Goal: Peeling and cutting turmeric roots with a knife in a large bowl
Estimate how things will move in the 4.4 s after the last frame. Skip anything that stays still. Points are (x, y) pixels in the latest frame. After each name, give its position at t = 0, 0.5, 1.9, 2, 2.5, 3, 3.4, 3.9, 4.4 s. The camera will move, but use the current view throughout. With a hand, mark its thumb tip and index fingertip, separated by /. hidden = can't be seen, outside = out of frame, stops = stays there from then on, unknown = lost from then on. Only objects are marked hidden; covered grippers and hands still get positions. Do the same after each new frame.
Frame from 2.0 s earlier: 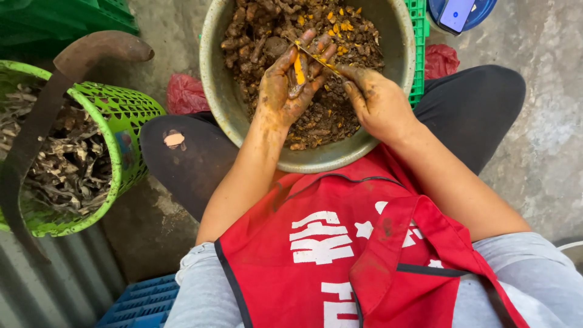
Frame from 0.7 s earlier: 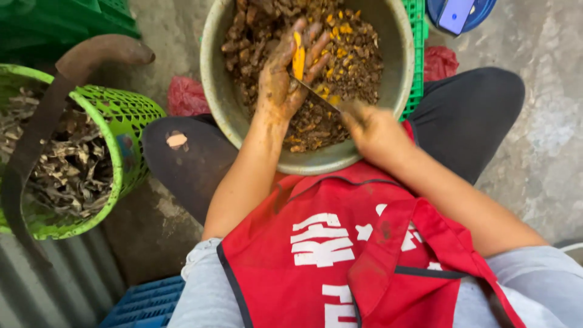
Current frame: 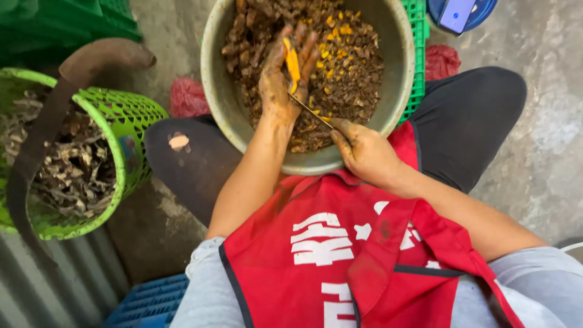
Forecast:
small knife: (321, 119) (330, 96) (326, 98) (334, 99) (331, 98) (331, 97) (348, 79) (329, 96) (327, 106)
partly peeled turmeric root: (292, 65) (296, 62) (300, 71) (302, 70) (304, 75) (306, 64) (294, 59) (302, 66) (305, 73)
left hand: (284, 46)/(289, 28) (292, 40)/(302, 24) (300, 46)/(316, 37) (303, 46)/(321, 38) (309, 54)/(329, 47) (305, 44)/(321, 34) (292, 35)/(292, 14) (304, 51)/(310, 28) (267, 35)/(316, 48)
right hand: (333, 135)/(329, 121) (345, 112)/(342, 98) (346, 111)/(336, 107) (352, 109)/(340, 100) (350, 109)/(339, 103) (350, 111)/(342, 105) (367, 98)/(360, 90) (349, 110)/(339, 102) (343, 117)/(349, 126)

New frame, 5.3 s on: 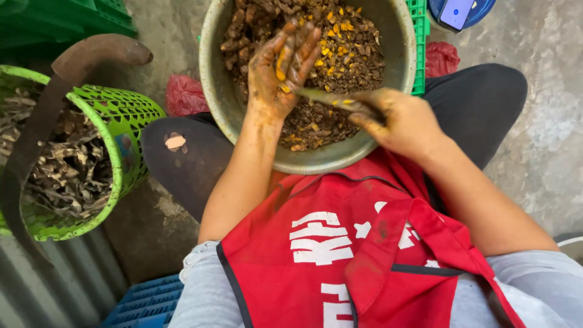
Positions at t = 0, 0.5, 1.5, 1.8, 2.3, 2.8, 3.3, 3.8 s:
small knife: (335, 101) (347, 75) (336, 96) (335, 84) (339, 70) (324, 77) (325, 76) (334, 68)
partly peeled turmeric root: (284, 60) (303, 66) (305, 63) (309, 69) (313, 73) (308, 62) stops
left hand: (280, 38)/(297, 27) (287, 65)/(318, 24) (307, 90)/(313, 28) (311, 93)/(316, 35) (313, 97)/(323, 33) (305, 91)/(314, 25) (309, 95)/(318, 30) (312, 91)/(314, 27)
right hand: (354, 120)/(354, 97) (360, 95)/(355, 79) (348, 114)/(341, 93) (348, 104)/(344, 81) (355, 94)/(352, 69) (342, 96)/(341, 70) (343, 95)/(340, 69) (345, 82)/(339, 60)

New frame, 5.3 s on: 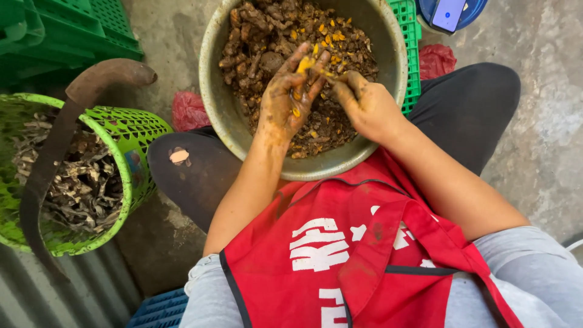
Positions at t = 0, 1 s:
small knife: (332, 77) (331, 97)
partly peeled turmeric root: (302, 71) (292, 85)
left hand: (305, 81)/(307, 46) (242, 63)/(305, 61)
right hand: (336, 88)/(346, 95) (336, 102)/(340, 115)

